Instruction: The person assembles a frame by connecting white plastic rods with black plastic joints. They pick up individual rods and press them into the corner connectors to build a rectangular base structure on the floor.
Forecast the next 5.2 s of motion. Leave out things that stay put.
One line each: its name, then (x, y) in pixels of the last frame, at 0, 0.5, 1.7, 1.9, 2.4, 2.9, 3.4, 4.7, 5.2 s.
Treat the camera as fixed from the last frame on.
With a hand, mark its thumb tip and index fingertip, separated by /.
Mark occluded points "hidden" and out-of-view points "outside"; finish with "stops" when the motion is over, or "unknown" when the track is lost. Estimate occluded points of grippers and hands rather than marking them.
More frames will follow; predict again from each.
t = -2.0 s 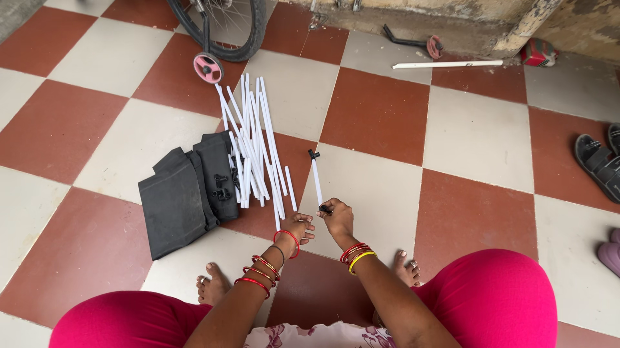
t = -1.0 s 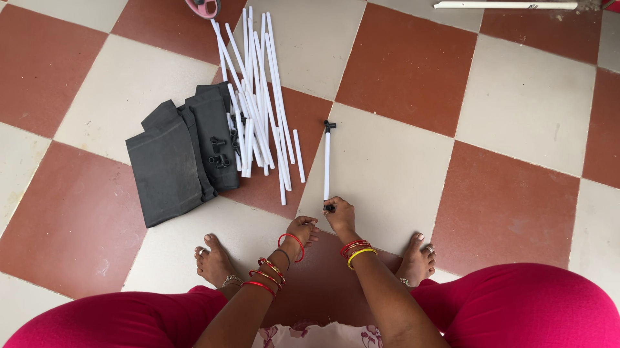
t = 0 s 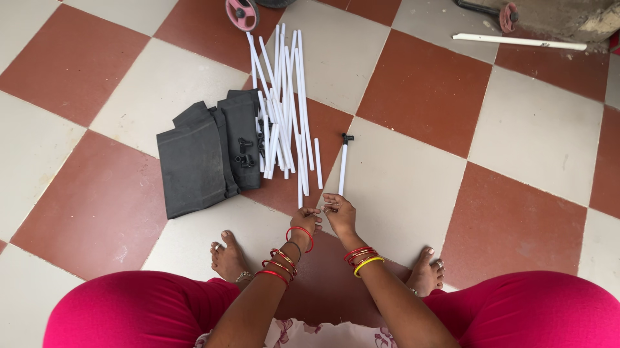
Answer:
short white plastic rod: (272, 150) (272, 150) (272, 142) (271, 145) (334, 180) (352, 196) (349, 210) hidden hidden
left hand: (312, 217)/(318, 212) (283, 183)/(286, 182) (273, 172)/(274, 167) (280, 177)/(282, 171) (325, 200)/(329, 196) (329, 223)/(331, 220) (320, 232)/(323, 232) (317, 232)/(318, 234) (314, 231)/(317, 233)
right hand: (324, 208)/(325, 196) (316, 209)/(316, 197) (321, 202)/(317, 197) (322, 200)/(317, 194) (332, 189)/(330, 195) (351, 214)/(360, 210) (353, 208)/(356, 206) (333, 210)/(340, 209) (333, 211)/(337, 212)

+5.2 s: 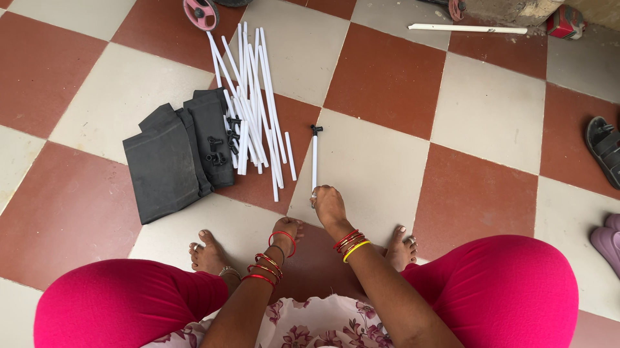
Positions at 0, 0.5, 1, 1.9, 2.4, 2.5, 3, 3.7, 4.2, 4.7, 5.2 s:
white rod with black end connectors: (315, 166) (317, 166) (305, 139) (266, 120) (282, 118) (286, 113) (300, 104) (308, 121) (306, 150) (319, 152) (321, 153)
short white plastic rod: hidden (323, 198) (319, 176) (298, 167) (296, 165) (295, 164) (304, 165) (313, 158) (299, 108) (274, 97) (270, 99)
left hand: (297, 222)/(300, 224) (301, 214)/(306, 215) (276, 171)/(277, 173) (256, 138)/(258, 156) (264, 131)/(267, 151) (265, 128)/(268, 149) (275, 126)/(277, 143) (288, 156)/(296, 143) (276, 137)/(277, 140) (272, 132)/(277, 142) (271, 133)/(275, 146)
right hand: (313, 200)/(317, 200) (323, 198)/(324, 194) (327, 174)/(328, 172) (320, 173)/(314, 168) (317, 175)/(314, 168) (319, 176)/(313, 172) (320, 163)/(311, 186) (331, 161)/(324, 173) (377, 141)/(377, 133) (389, 152)/(376, 159) (389, 152)/(374, 157)

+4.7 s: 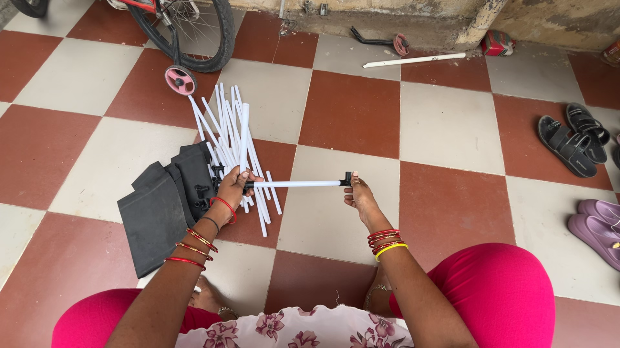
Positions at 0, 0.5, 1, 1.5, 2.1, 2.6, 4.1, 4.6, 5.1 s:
white rod with black end connectors: (297, 184) (298, 184) (297, 185) (305, 197) (316, 213) (317, 216) (317, 212) (299, 215) (309, 220)
short white plastic rod: (244, 140) (240, 142) (235, 155) (243, 195) (268, 214) (272, 217) hidden hidden hidden
short white plastic rod: (274, 193) (274, 193) (274, 193) (274, 193) (274, 193) (274, 193) (272, 182) (285, 182) (326, 184)
left hand: (246, 170)/(252, 179) (246, 171)/(251, 182) (244, 182)/(252, 181) (252, 195)/(250, 195) (274, 205)/(272, 216) (269, 204)/(274, 219) (277, 201)/(279, 209) (272, 204)/(277, 210) (266, 207)/(268, 215)
right hand: (355, 173)/(347, 181) (354, 172)/(343, 179) (349, 175)/(342, 173) (346, 196)/(345, 188) (358, 220)/(359, 205) (354, 226)/(362, 209) (282, 218)/(276, 204) (291, 203)/(292, 199) (332, 185)/(331, 183)

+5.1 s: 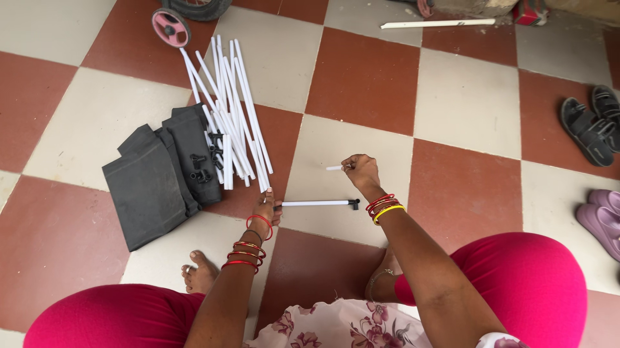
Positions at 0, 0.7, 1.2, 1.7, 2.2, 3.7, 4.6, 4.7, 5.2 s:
short white plastic rod: (338, 167) (369, 186) (370, 193) (371, 193) (368, 195) stops
right hand: (344, 169)/(344, 167) (381, 174)/(377, 176) (382, 181)/(379, 182) (388, 181)/(383, 184) (368, 191)/(373, 193) stops

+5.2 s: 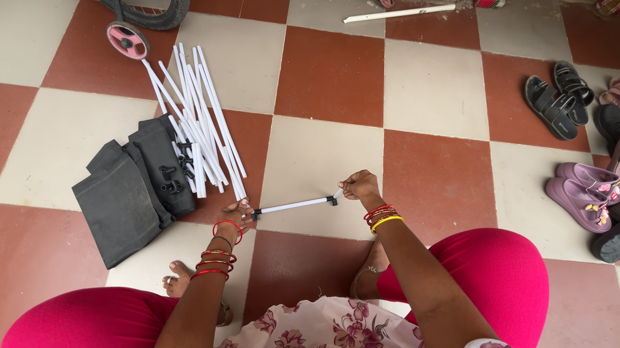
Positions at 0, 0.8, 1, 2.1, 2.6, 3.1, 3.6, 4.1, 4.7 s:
white rod with black end connectors: (294, 205) (296, 205) (296, 192) (295, 199) (286, 194) stops
short white plastic rod: (339, 191) (339, 186) (340, 174) (332, 165) stops
black plastic corner connector: (175, 187) (175, 187) (175, 187) (175, 187) (175, 187) (175, 187) (175, 187) (180, 184) (207, 185)
left hand: (247, 202)/(250, 204) (246, 202)/(249, 201) (247, 208)/(250, 196) (255, 217)/(254, 204) (187, 196)/(189, 191) (177, 206)/(175, 199) (184, 196)/(184, 189) (194, 190)/(188, 181) (195, 188)/(197, 190)
right hand: (339, 183)/(342, 187) (341, 176)/(343, 177) (343, 173)/(344, 165) (260, 234)/(259, 200) (273, 237)/(279, 198) (271, 246)/(279, 216) (272, 243)/(279, 225) (276, 242)/(277, 229) (272, 202)/(273, 189)

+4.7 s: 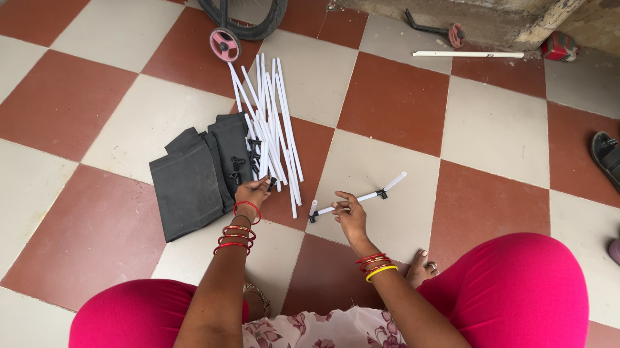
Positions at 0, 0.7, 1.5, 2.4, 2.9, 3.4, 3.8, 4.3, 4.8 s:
black plastic corner connector: (271, 182) (317, 128) (317, 128) (320, 121) (321, 147) (329, 174) (322, 187) (316, 204) (317, 209)
left hand: (267, 182)/(266, 185) (274, 198)/(276, 197) (311, 214)/(309, 207) (310, 215)/(308, 208) (307, 213)/(305, 204) (307, 212)/(302, 201) (307, 221)/(303, 204) (308, 225)/(306, 209) (307, 231)/(305, 208)
right hand: (337, 207)/(338, 195) (335, 191)/(334, 187) (327, 149)/(325, 140) (308, 140)/(314, 118) (323, 157)/(318, 144) (329, 177)/(329, 171) (321, 193)/(321, 185) (322, 209)/(318, 202) (323, 210)/(318, 204)

